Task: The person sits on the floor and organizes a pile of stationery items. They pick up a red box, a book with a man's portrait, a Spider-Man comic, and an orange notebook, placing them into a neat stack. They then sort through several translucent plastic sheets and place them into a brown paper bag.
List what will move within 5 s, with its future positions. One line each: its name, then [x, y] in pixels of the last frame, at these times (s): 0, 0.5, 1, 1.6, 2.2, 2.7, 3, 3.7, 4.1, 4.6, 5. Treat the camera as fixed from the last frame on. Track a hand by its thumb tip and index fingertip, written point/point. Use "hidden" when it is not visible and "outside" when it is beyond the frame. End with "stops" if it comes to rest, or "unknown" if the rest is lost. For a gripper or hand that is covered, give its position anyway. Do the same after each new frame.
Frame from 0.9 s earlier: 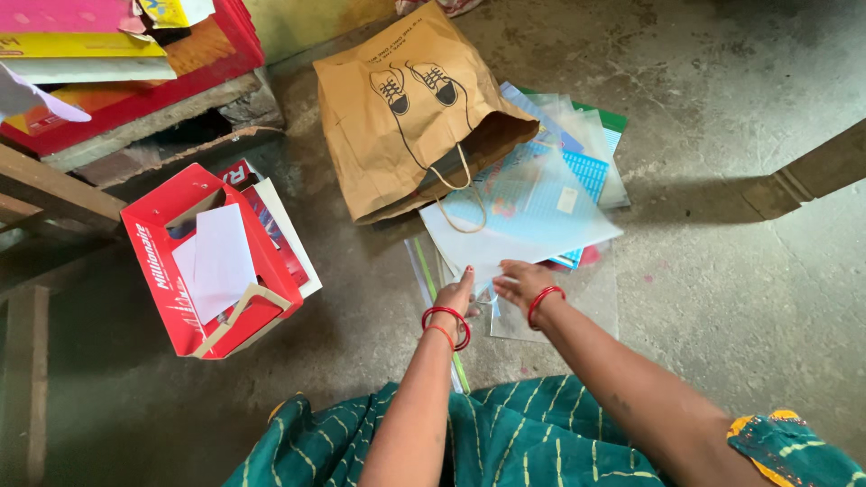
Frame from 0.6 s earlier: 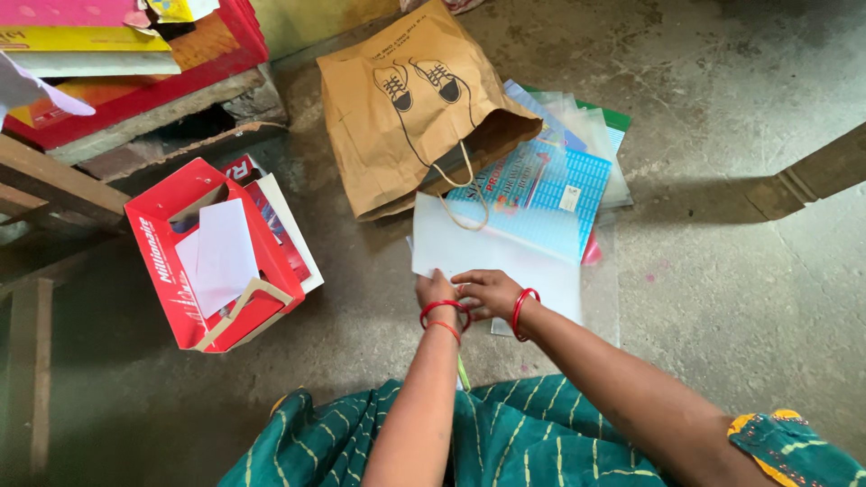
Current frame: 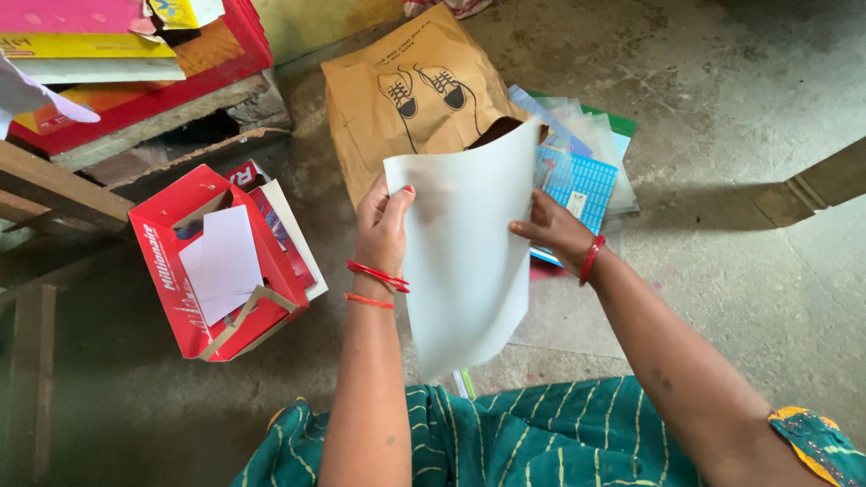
frosted translucent plastic sheet: [463, 246] [476, 243] [479, 209] [465, 236] [499, 213] [571, 238] [500, 196] hidden hidden hidden hidden
brown paper bag with shoe print: [417, 108] [417, 108] [417, 108] [417, 108] [417, 108] [402, 97] [396, 70] [379, 44] [393, 60] [402, 68] [407, 92]
left hand: [406, 190]/[418, 176] [383, 195]/[389, 183] [420, 218]/[423, 198] [459, 233]/[457, 221] [459, 205]/[459, 194] [451, 186]/[452, 183] [424, 107]/[428, 92] [425, 106]/[437, 93] [432, 122]/[443, 110] [441, 137]/[452, 125] [453, 175]/[458, 162]
right hand: [511, 227]/[512, 195] [534, 211]/[531, 197] [537, 210]/[535, 200] [483, 267]/[473, 221] [531, 233]/[528, 215] [588, 222]/[579, 207] [514, 197]/[508, 184] [447, 151]/[447, 133] [476, 190]/[473, 153] [449, 187]/[453, 180] [476, 188]/[478, 179]

